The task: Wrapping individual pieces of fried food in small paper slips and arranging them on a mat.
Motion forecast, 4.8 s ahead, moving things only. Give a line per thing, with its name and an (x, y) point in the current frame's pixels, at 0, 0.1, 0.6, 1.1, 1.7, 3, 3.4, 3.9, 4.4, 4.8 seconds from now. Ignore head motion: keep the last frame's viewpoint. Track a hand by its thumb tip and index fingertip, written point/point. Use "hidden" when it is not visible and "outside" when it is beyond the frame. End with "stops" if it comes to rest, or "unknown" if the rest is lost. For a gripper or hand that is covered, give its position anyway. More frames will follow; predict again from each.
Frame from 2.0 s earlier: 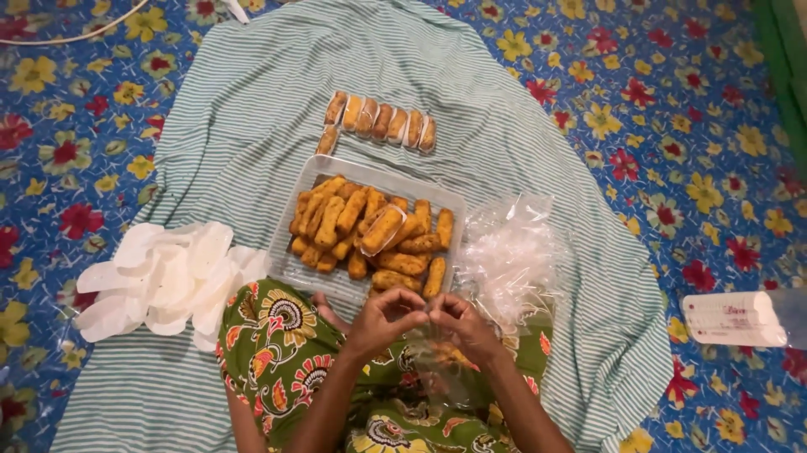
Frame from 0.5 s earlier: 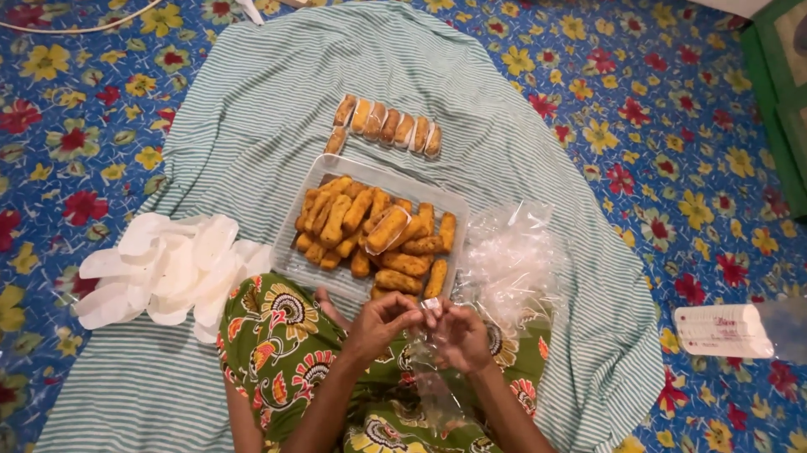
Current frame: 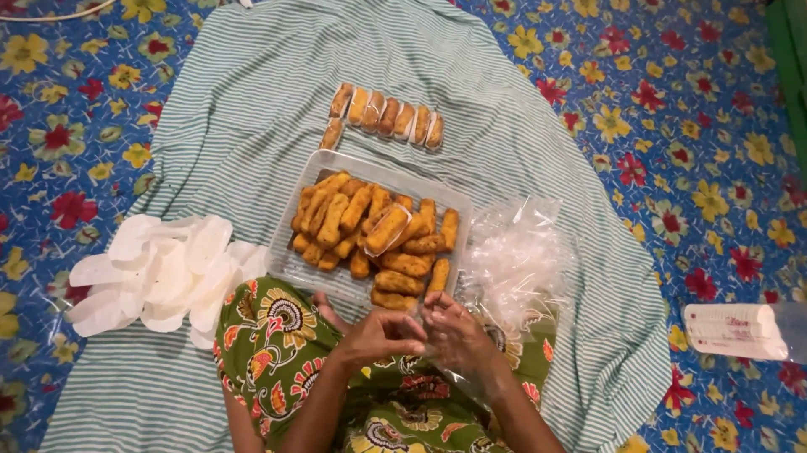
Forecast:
small clear plastic bag: (456, 359) (457, 354) (424, 290) (460, 304) (453, 304) (468, 278) (483, 277) (495, 272) (486, 278) (496, 275)
left hand: (420, 348)/(421, 343) (421, 342)/(420, 342) (402, 292)/(403, 282) (431, 326)/(436, 324) (440, 340)/(448, 331) (436, 312)/(436, 286) (399, 244)/(376, 213) (396, 237)/(379, 219) (391, 241)/(383, 219) (386, 248)/(375, 236)
right hand: (429, 315)/(424, 306) (431, 308)/(428, 299) (454, 299)/(431, 285) (497, 265)/(462, 242) (482, 275)/(464, 259) (495, 250)/(478, 239) (507, 248)/(491, 235) (517, 247)/(502, 235) (514, 248)/(497, 236) (528, 246)/(509, 232)

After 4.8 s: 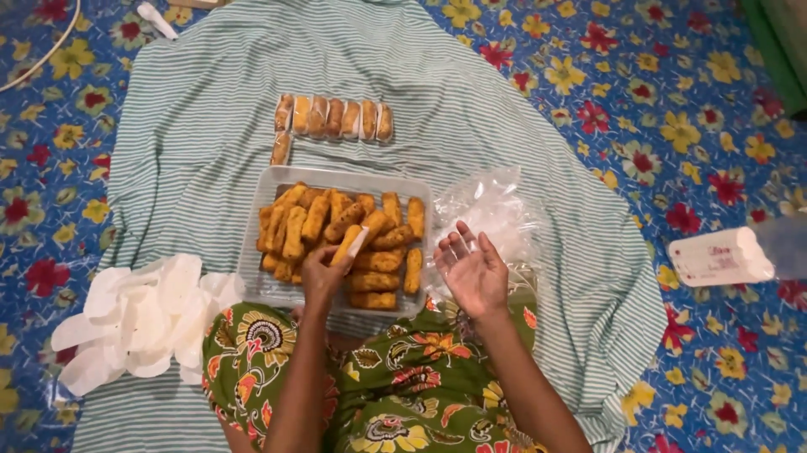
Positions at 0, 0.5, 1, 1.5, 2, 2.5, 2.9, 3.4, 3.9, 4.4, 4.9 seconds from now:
small clear plastic bag: (459, 268) (456, 274) (440, 288) (432, 286) (419, 285) (419, 283) (417, 279) (412, 271) (395, 274) (383, 284) (395, 280)
fried stick on a white paper slip: (349, 247) (364, 308) (393, 318) (408, 310) (413, 293) (415, 289) (416, 283) (412, 272) (396, 275) (386, 280) (397, 277)
left hand: (352, 261)/(340, 252) (356, 341)/(352, 314) (389, 353)/(379, 318) (407, 336)/(393, 305) (413, 312)/(397, 289) (400, 331)/(387, 306) (397, 322)/(383, 302) (390, 315)/(374, 300) (388, 325)/(373, 316) (382, 332)/(353, 313) (394, 325)/(379, 312)
right hand: (484, 233)/(463, 222) (483, 240)/(461, 229) (465, 257)/(441, 242) (462, 261)/(436, 242) (429, 272)/(419, 244) (424, 275)/(413, 240) (408, 293)/(403, 247) (390, 312)/(384, 260) (383, 315)/(364, 253) (404, 263)/(355, 271) (430, 249)/(374, 243)

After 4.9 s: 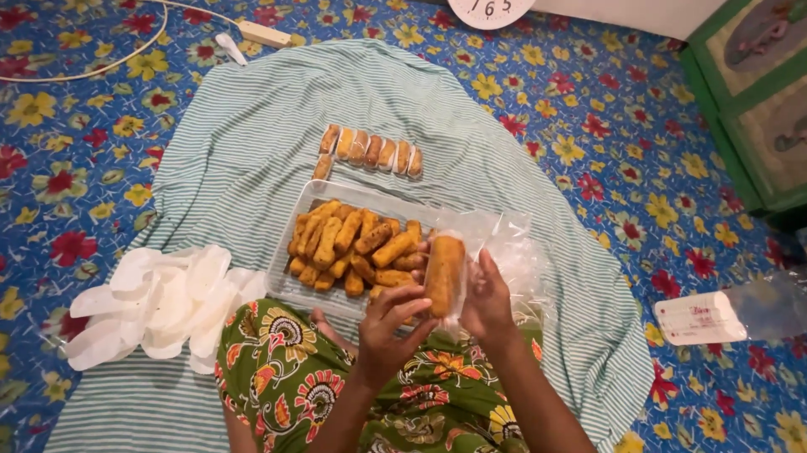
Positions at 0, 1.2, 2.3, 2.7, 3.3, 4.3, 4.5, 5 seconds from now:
small clear plastic bag: (445, 276) (446, 274) (450, 284) (457, 323) (446, 322) (426, 311) (427, 314) (433, 329)
fried stick on a white paper slip: (444, 276) (446, 270) (450, 271) (444, 311) (437, 320) (417, 309) (420, 313) (426, 327)
left hand: (435, 319)/(427, 302) (427, 304)/(422, 303) (454, 346)/(444, 346) (424, 302)/(413, 274) (420, 307)/(418, 307) (397, 290)/(391, 300) (397, 294)/(389, 306) (405, 305)/(390, 318)
right hand: (482, 249)/(431, 241) (442, 269)/(431, 252) (447, 283)/(434, 259) (452, 338)/(434, 325) (448, 339)/(429, 308) (444, 307)/(453, 312) (446, 310)/(459, 314) (448, 324)/(465, 330)

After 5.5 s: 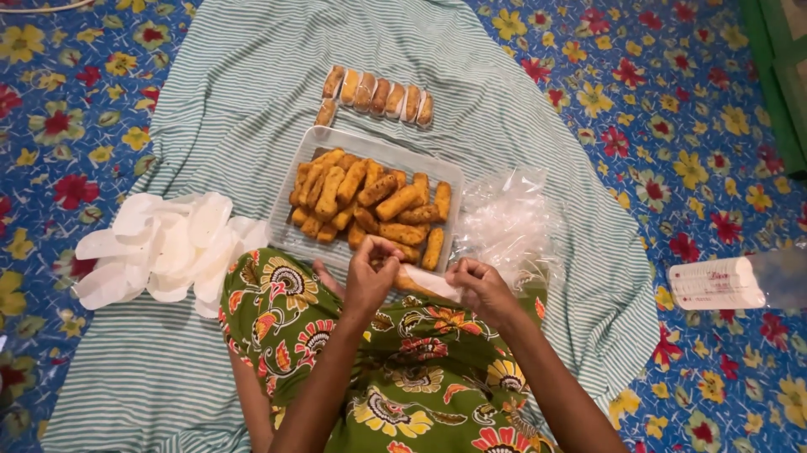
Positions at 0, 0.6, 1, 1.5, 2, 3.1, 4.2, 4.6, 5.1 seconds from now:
small clear plastic bag: (431, 286) (431, 285) (428, 281) (420, 277) (416, 274) (441, 291) (433, 275) (436, 281) (439, 288)
fried stick on a white paper slip: (425, 284) (424, 283) (419, 276) (406, 270) (399, 264) (436, 282) (427, 270) (430, 276) (433, 281)
left hand: (399, 261)/(393, 254) (385, 273)/(396, 247) (418, 298)/(415, 236) (408, 281)/(406, 253) (401, 273)/(397, 240) (424, 287)/(418, 254) (401, 266)/(398, 258) (410, 280)/(414, 252) (399, 271)/(399, 262)
right hand: (446, 275)/(462, 279) (454, 277)/(464, 282) (449, 274)/(456, 275) (447, 266)/(446, 277) (469, 273)/(460, 290) (433, 318)/(428, 270) (426, 303)/(415, 266) (425, 305)/(413, 271) (431, 315)/(418, 271)

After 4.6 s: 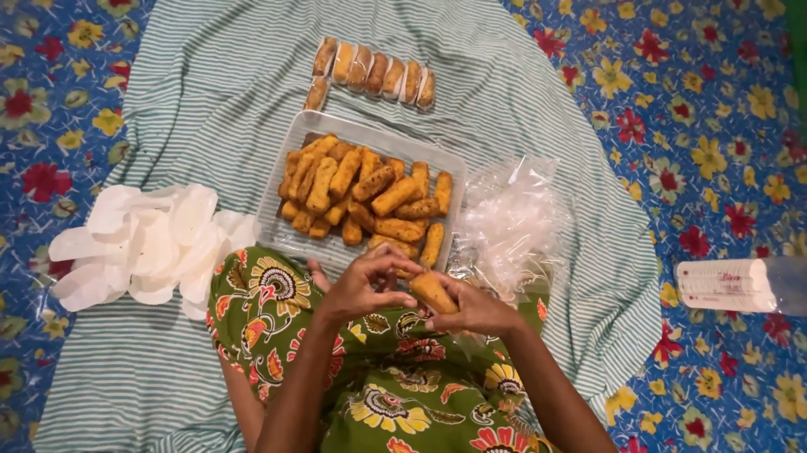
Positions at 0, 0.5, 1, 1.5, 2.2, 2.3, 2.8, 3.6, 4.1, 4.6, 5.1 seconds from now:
small clear plastic bag: (440, 301) (444, 310) (445, 318) (456, 246) (476, 219) (477, 218) (483, 219) (492, 236) (490, 233) (482, 225) (478, 223)
fried stick on a white paper slip: (434, 294) (437, 301) (437, 310) (461, 237) (483, 212) (483, 212) (491, 214) (497, 227) (496, 225) (487, 219) (483, 218)
left hand: (412, 301)/(417, 270) (400, 292)/(400, 282) (414, 306)/(415, 286) (395, 262)/(401, 258) (443, 269)/(423, 230) (440, 267)/(423, 232) (439, 269)/(434, 268) (455, 278)/(450, 274) (461, 277)/(451, 253) (451, 256)/(453, 258) (450, 255)/(456, 254)
right hand: (428, 326)/(414, 284) (434, 340)/(420, 288) (426, 343)/(415, 288) (470, 244)/(461, 217) (457, 256)/(487, 200) (455, 256)/(489, 198) (459, 254)/(499, 200) (460, 270)/(505, 214) (460, 264)/(502, 212) (450, 253)/(488, 214) (451, 248)/(493, 210)

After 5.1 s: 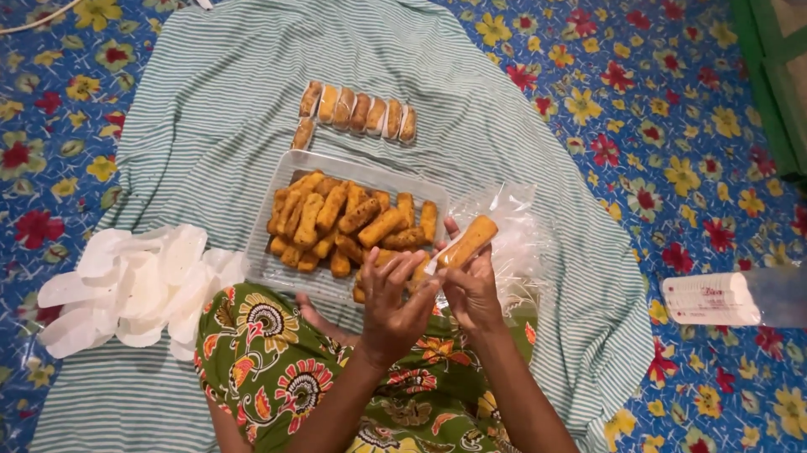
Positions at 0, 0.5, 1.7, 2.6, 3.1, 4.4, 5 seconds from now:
small clear plastic bag: (460, 249) (471, 251) (471, 256) (467, 252) (454, 273) (419, 352) (410, 341)
fried stick on a white paper slip: (465, 244) (476, 246) (475, 251) (471, 248) (456, 269) (419, 349) (410, 339)
left hand: (435, 282)/(440, 281) (432, 290)/(427, 277) (435, 294)/(436, 288) (437, 298)/(444, 288) (411, 320)/(420, 298) (400, 310)/(404, 317) (383, 298)/(384, 306)
right hand: (437, 275)/(475, 236) (444, 279)/(487, 234) (437, 288)/(482, 237) (441, 281)/(478, 225) (442, 317)/(455, 229) (441, 401)/(400, 298) (429, 388)/(394, 295)

